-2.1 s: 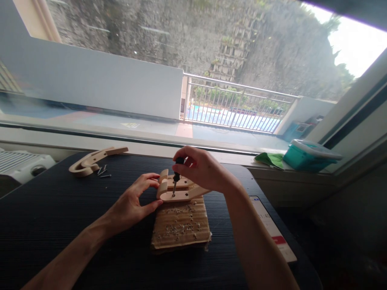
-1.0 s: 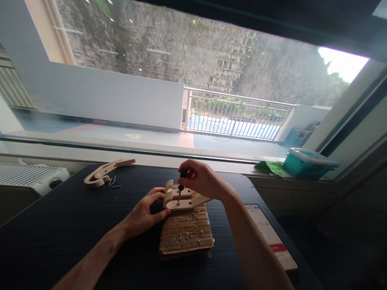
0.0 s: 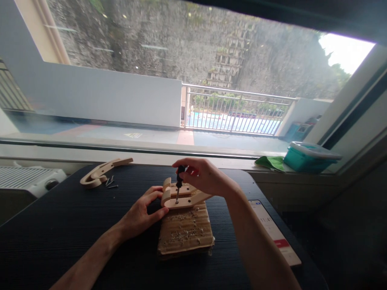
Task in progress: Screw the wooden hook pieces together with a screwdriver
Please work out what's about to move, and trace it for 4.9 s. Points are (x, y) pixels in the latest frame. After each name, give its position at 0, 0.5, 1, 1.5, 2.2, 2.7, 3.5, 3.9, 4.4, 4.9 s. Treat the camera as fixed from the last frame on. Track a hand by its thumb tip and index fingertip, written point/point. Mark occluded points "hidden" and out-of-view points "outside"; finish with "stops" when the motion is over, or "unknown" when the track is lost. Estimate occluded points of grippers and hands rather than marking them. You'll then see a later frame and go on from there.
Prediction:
right hand: (181, 174)/(172, 169) (176, 176)/(171, 170) (176, 177)/(176, 170) (180, 175)/(169, 169) (170, 179)/(167, 170) (172, 180)/(169, 169) (175, 177)/(168, 171) (178, 175)/(169, 170) stops

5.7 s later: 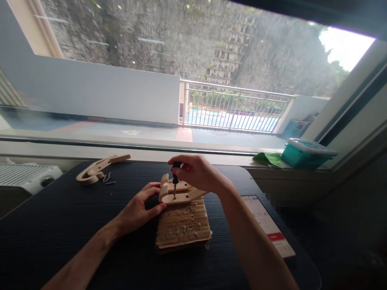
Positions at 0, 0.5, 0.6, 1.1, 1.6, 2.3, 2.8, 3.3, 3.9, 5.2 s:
right hand: (174, 170)/(167, 167) (176, 170)/(167, 166) (176, 169)/(169, 165) (176, 168)/(166, 165) (173, 170)/(170, 165) (176, 169)/(167, 164) (171, 172)/(171, 167) (168, 177)/(168, 168) (170, 175)/(164, 169) (175, 170)/(167, 166)

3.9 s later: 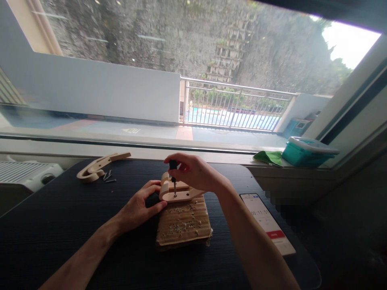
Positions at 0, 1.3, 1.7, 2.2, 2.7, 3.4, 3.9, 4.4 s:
right hand: (170, 172)/(164, 166) (175, 168)/(168, 164) (174, 167)/(170, 163) (173, 169)/(169, 164) (174, 168)/(172, 162) (173, 168)/(169, 164) (176, 166)/(171, 161) (176, 164)/(171, 165)

